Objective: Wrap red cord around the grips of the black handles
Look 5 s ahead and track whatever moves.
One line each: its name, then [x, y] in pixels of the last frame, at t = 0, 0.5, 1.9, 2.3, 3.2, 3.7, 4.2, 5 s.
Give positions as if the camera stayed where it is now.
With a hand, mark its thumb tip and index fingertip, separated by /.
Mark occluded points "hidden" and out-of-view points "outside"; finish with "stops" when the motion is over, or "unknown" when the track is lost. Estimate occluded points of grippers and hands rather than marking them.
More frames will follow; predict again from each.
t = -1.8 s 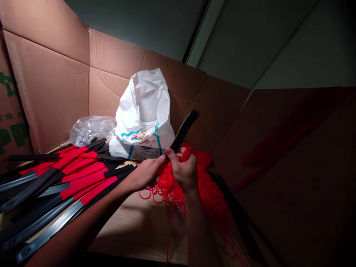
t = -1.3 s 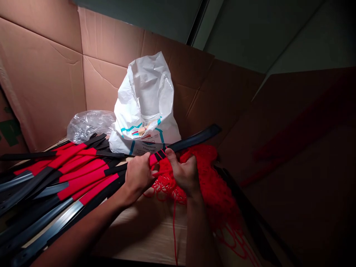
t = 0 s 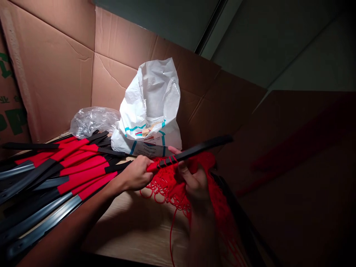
red cord: [178, 171] [179, 171] [171, 167] [172, 166] [179, 176] [178, 170] [175, 174] [175, 173]
left hand: [156, 170]/[149, 175] [155, 174]/[149, 174] [154, 169]/[153, 169] [156, 169]/[153, 171] [167, 180]/[159, 180] [162, 172]/[159, 169] [167, 173]/[160, 176] [159, 174]/[159, 177]
right hand: [178, 158]/[171, 161] [178, 158]/[171, 152] [158, 158]/[155, 157] [160, 157]/[161, 159] [172, 156]/[171, 162] [171, 155]/[172, 156] [173, 157]/[169, 156] [176, 158]/[172, 150]

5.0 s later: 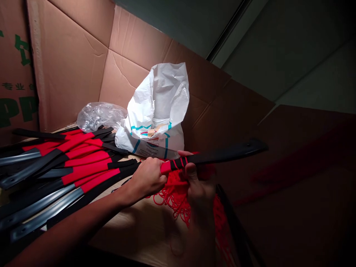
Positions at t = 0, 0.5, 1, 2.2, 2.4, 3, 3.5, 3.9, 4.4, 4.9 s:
left hand: [162, 175]/[162, 178] [162, 169]/[162, 168] [172, 183]/[163, 180] [170, 185]/[164, 180] [168, 179]/[162, 177] [169, 190]/[173, 183] [167, 192]/[168, 180] [163, 190]/[161, 179] [168, 187]/[165, 178] [172, 191]/[163, 184]
right hand: [183, 161]/[179, 153] [172, 158]/[168, 157] [173, 159]/[173, 160] [177, 159]/[178, 166] [178, 159]/[176, 163] [185, 168]/[176, 158] [175, 166]/[168, 158] [173, 164]/[165, 157] [168, 163]/[160, 159] [168, 159]/[165, 158]

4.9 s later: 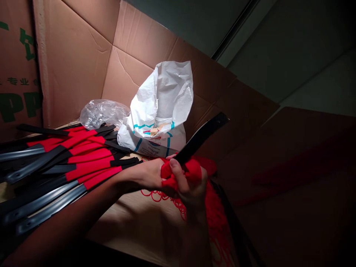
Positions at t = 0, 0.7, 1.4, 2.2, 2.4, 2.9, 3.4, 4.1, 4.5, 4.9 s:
black handle with red-wrapped grip: [170, 167] [171, 168] [168, 165] [168, 163] [169, 162] [170, 162] [164, 159] [162, 155] [161, 153] [173, 164]
red cord: [184, 174] [185, 177] [185, 175] [183, 175] [183, 173] [186, 173] [204, 168] [201, 180] [194, 177] [189, 168]
left hand: [175, 192]/[165, 185] [174, 188]/[168, 182] [171, 178]/[163, 174] [170, 173]/[173, 175] [176, 162]/[170, 178] [176, 161]/[164, 175] [171, 156]/[158, 169] [171, 149]/[158, 164] [173, 150]/[159, 165] [179, 162]/[170, 176]
right hand: [172, 160]/[168, 159] [174, 165]/[170, 159] [175, 161]/[172, 159] [171, 162]/[165, 155] [179, 156]/[171, 153] [196, 151]/[183, 150] [223, 163]/[222, 148] [217, 163]/[207, 147] [208, 159]/[195, 146] [189, 151]/[175, 155]

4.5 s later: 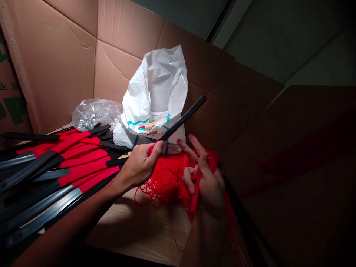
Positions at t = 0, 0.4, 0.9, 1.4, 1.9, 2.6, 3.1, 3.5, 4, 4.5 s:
black handle with red-wrapped grip: [155, 148] [167, 158] [165, 160] [167, 159] [172, 158] [166, 155] [166, 155] [170, 160] [166, 164] [167, 155]
red cord: [192, 169] [186, 160] [183, 163] [185, 164] [189, 164] [190, 163] [188, 160] [190, 164] [186, 164] [186, 161]
left hand: [166, 143]/[153, 161] [172, 155]/[165, 171] [171, 147]/[170, 162] [169, 154]/[159, 172] [175, 156]/[173, 172] [175, 153]/[163, 166] [168, 163]/[163, 165] [176, 159]/[167, 178] [170, 154]/[158, 178] [169, 143]/[155, 172]
right hand: [206, 148]/[191, 137] [185, 142]/[171, 148] [168, 155]/[162, 156] [168, 156]/[162, 156] [179, 151]/[167, 153] [170, 149]/[168, 154] [163, 152]/[167, 150] [175, 154]/[167, 150] [170, 161]/[164, 158] [172, 154]/[174, 167]

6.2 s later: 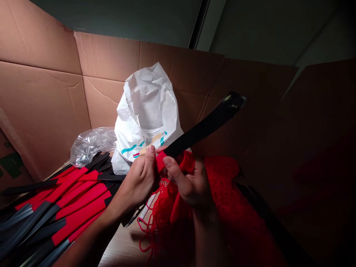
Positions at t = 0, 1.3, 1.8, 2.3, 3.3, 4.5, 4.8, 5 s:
black handle with red-wrapped grip: [162, 159] [177, 165] [175, 163] [174, 158] [172, 169] [172, 173] [161, 161] [164, 161]
red cord: [182, 166] [192, 171] [197, 168] [198, 164] [197, 172] [203, 169] [208, 169] [206, 165]
right hand: [165, 156]/[161, 166] [185, 154]/[175, 158] [187, 152]/[176, 150] [183, 154]/[171, 160] [206, 148]/[195, 141] [240, 152]/[216, 142] [234, 147]/[224, 171] [228, 142]/[220, 149]

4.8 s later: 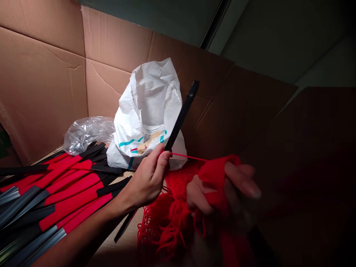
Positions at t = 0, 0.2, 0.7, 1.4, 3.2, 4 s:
black handle with red-wrapped grip: [163, 159] [166, 160] [157, 152] [134, 140] [171, 168] [181, 182]
red cord: [210, 174] [209, 170] [193, 177] [158, 183] hidden hidden
left hand: [170, 152]/[168, 165] [169, 151]/[169, 166] [159, 142]/[160, 157] [134, 124]/[149, 135] [174, 161]/[173, 183] [189, 179]/[185, 205]
right hand: [239, 156]/[228, 178] [234, 151]/[227, 156] [208, 153]/[173, 144] [155, 171]/[141, 209] unknown

